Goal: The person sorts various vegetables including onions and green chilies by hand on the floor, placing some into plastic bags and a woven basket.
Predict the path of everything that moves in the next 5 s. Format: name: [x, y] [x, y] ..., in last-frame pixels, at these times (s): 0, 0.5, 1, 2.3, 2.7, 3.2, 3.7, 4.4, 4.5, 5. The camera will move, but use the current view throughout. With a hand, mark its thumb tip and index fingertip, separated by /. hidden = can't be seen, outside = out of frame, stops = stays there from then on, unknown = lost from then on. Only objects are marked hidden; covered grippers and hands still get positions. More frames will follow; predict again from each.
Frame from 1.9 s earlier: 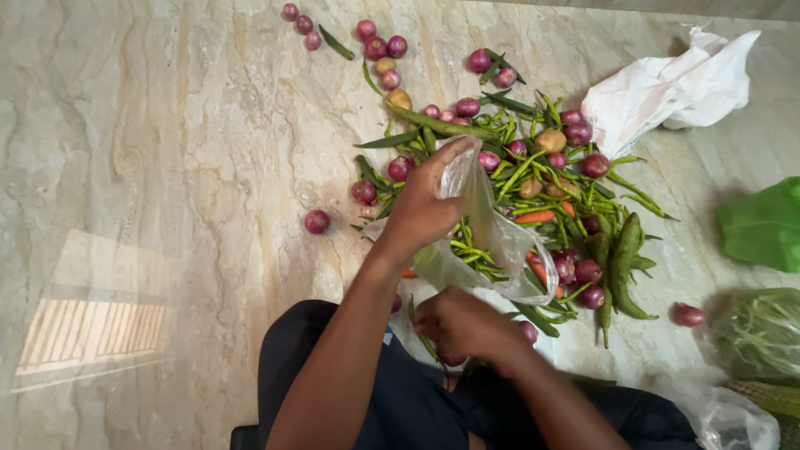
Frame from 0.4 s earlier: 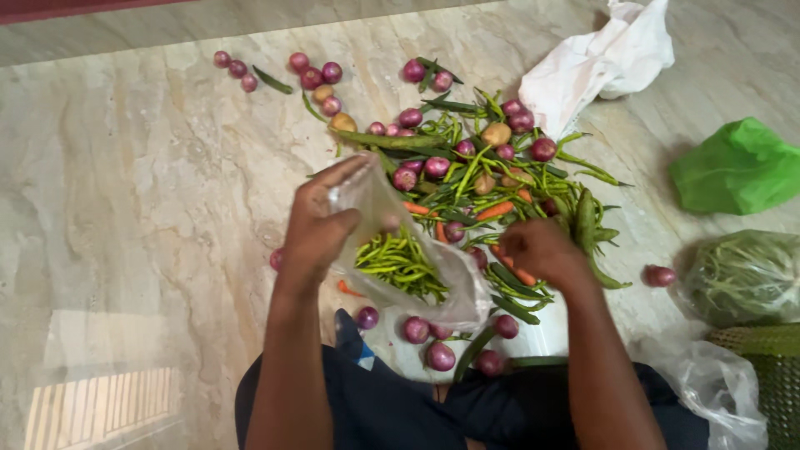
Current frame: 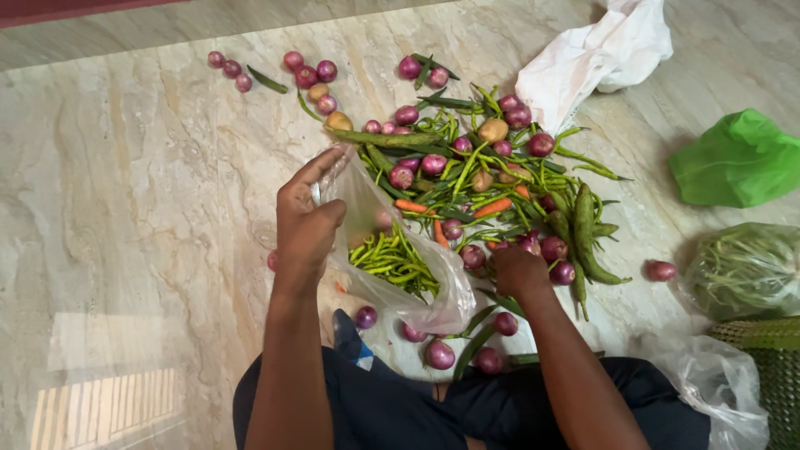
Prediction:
clear plastic bag of green chilies: [398, 256] [392, 255] [387, 258] [390, 256] [391, 257] [396, 261] [443, 281] [424, 269] [423, 263] [408, 251]
small bunch of green chilies: [512, 290] [505, 296] [498, 301] hidden hidden hidden [514, 259] hidden hidden hidden
left hand: [341, 209]/[342, 147] [341, 207]/[344, 148] [337, 207]/[341, 149] [338, 212]/[342, 151] [339, 210]/[344, 152] [361, 217]/[363, 158] [444, 262]/[464, 197] [394, 224]/[403, 170] [383, 221]/[392, 168] [344, 209]/[350, 160]
right hand: [504, 279]/[502, 267] [501, 297]/[505, 286] [507, 307]/[501, 288] [457, 299]/[466, 266] [467, 284]/[465, 264] [459, 282]/[455, 264] [520, 265]/[508, 274] [538, 219]/[527, 211] [530, 234]/[515, 223] [473, 259]/[480, 232]

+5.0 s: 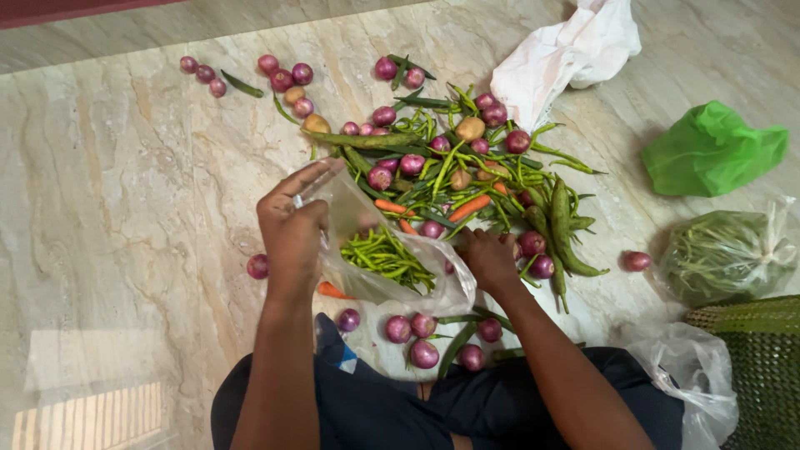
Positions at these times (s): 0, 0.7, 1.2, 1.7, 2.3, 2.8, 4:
clear plastic bag of green chilies: [388, 250] [371, 255] [369, 258] [380, 265] [417, 273] [406, 270] [420, 278]
few green chilies: hidden [473, 255] [457, 277] [522, 233] [425, 286] hidden hidden
left hand: [322, 210]/[326, 162] [300, 213]/[302, 160] [300, 213]/[303, 163] [334, 216]/[341, 172] [409, 280]/[447, 215] [375, 233]/[388, 176] [386, 282]/[427, 205]
right hand: [457, 257]/[463, 230] [447, 265]/[440, 236] [458, 291]/[454, 270] [521, 216]/[519, 223] [432, 258]/[421, 245] [488, 236]/[477, 240] [458, 297]/[464, 297]

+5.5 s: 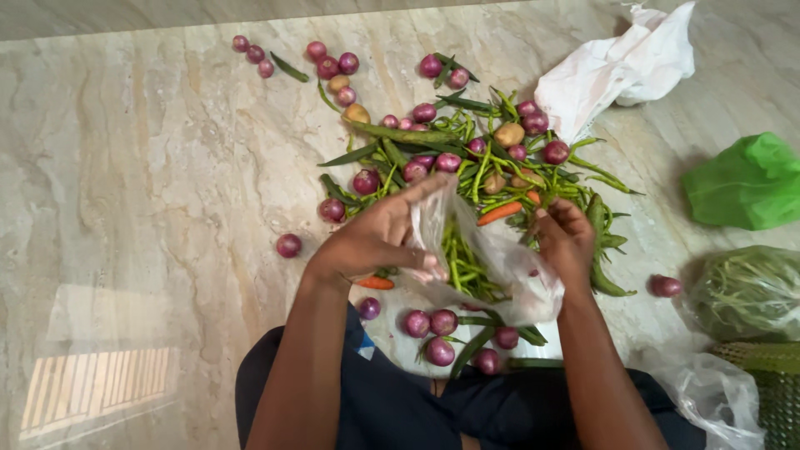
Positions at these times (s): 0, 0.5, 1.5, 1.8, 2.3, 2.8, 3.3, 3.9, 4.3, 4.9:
clear plastic bag of green chilies: [472, 260] [456, 257] [439, 271] [430, 290] [430, 297] [429, 283] [426, 294] [426, 286] [429, 281] [434, 276]
large handful of green chilies: hidden hidden hidden hidden hidden hidden [477, 256] [502, 278] [502, 278] [485, 272]
left hand: [431, 264]/[446, 178] [402, 253]/[419, 182] [383, 254]/[405, 190] [373, 256]/[401, 194] [378, 258]/[405, 188] [390, 248]/[408, 184] [383, 251]/[397, 184] [374, 248]/[396, 179] [375, 250]/[406, 183] [386, 255]/[420, 185]
right hand: [539, 214]/[545, 203] [508, 215]/[505, 219] [448, 209]/[494, 175] [475, 244]/[482, 215] [482, 206]/[491, 163] [454, 214]/[459, 158] [477, 260]/[480, 223] [544, 227]/[537, 196] [531, 240]/[523, 218] [492, 280]/[478, 256]

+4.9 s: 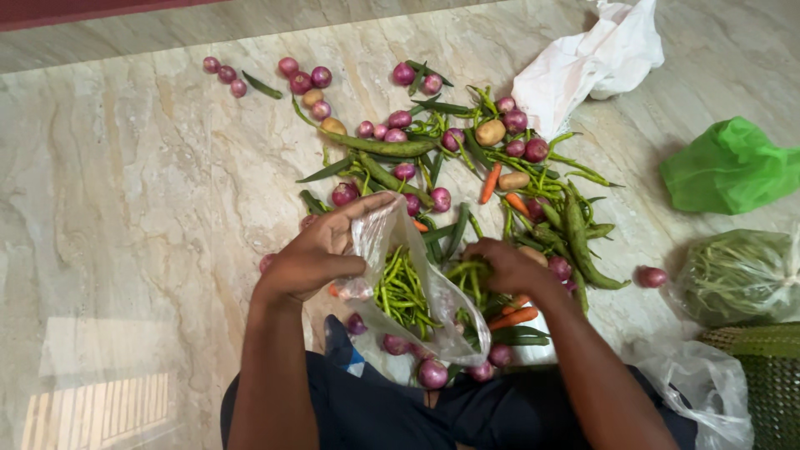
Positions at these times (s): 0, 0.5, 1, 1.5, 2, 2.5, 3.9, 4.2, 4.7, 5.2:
clear plastic bag of green chilies: [412, 288] [418, 279] [421, 279] [439, 289] [427, 275] [426, 274] [400, 255] stops
large handful of green chilies: [470, 275] [504, 246] [517, 230] [559, 270] [442, 275] hidden hidden hidden hidden hidden
handful of green chilies: hidden hidden hidden [479, 229] [479, 229] [479, 229] [479, 229] [477, 237] [500, 230] [482, 229]
left hand: [362, 269]/[393, 196] [379, 256]/[394, 185] [384, 258]/[402, 185] [401, 279]/[433, 201] [419, 288]/[447, 202] [388, 259]/[407, 185] [339, 235]/[353, 166] [333, 237]/[350, 168] [326, 227]/[344, 167] [333, 234]/[351, 171]
right hand: [478, 283]/[462, 259] [505, 253]/[497, 221] [514, 232]/[511, 207] [597, 243]/[575, 227] [427, 278]/[419, 257] [488, 232]/[485, 246] [464, 292]/[461, 277] [477, 259]/[471, 240] [513, 235]/[511, 203] [466, 276]/[458, 253]

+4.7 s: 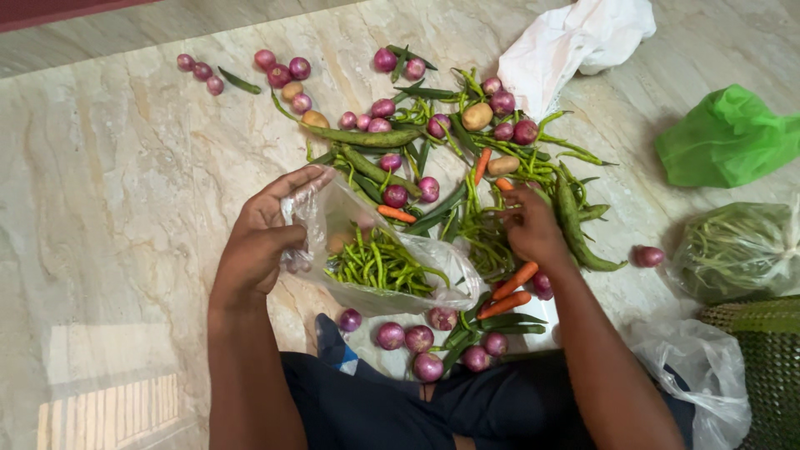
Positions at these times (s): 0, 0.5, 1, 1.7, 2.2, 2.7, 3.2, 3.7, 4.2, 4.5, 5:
clear plastic bag of green chilies: [379, 254] [381, 257] [384, 255] [417, 272] [412, 276] [399, 267] [401, 264] [374, 252] stops
handful of green chilies: [488, 225] [468, 225] [469, 232] [528, 237] [422, 278] [396, 266] hidden hidden hidden hidden hidden
left hand: [305, 233]/[321, 169] [313, 240]/[329, 173] [319, 241]/[339, 171] [377, 265]/[400, 186] [389, 278]/[422, 201] [367, 251]/[394, 198] [366, 242]/[381, 182] [303, 217]/[304, 168] [290, 212]/[287, 164] stops
right hand: [507, 225]/[503, 193] [461, 270]/[452, 247] [471, 246]/[469, 227] [561, 235]/[556, 232] [423, 255]/[416, 248] [419, 302]/[421, 257] [451, 235]/[438, 223] [470, 268]/[484, 259] [478, 246]/[486, 243] [484, 227]/[491, 231] [458, 247]/[463, 238]

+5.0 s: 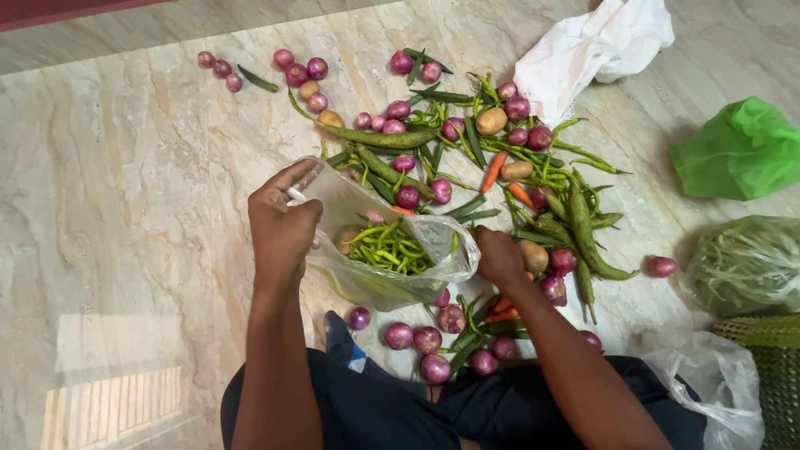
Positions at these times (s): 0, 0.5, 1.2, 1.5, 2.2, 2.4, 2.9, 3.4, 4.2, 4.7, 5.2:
small bunch of green chilies: hidden hidden hidden [484, 288] [487, 310] [491, 307] [501, 276] [511, 240] hidden hidden hidden
left hand: [314, 208]/[312, 160] [314, 207]/[312, 158] [317, 208]/[314, 158] [316, 207]/[312, 156] [298, 204]/[295, 158] [299, 202]/[293, 155] [299, 204]/[294, 157] [333, 212]/[329, 151] [370, 238]/[379, 165] [321, 208]/[318, 160] [315, 208]/[310, 156]
right hand: [470, 249]/[476, 240] [457, 308]/[473, 302] [455, 280]/[465, 277] [467, 257]/[460, 271] [433, 292]/[433, 282] [430, 292]/[435, 278] [440, 285]/[445, 274] [505, 228]/[501, 232] [415, 290]/[422, 210] [462, 249]/[457, 246] [478, 234]/[462, 233]

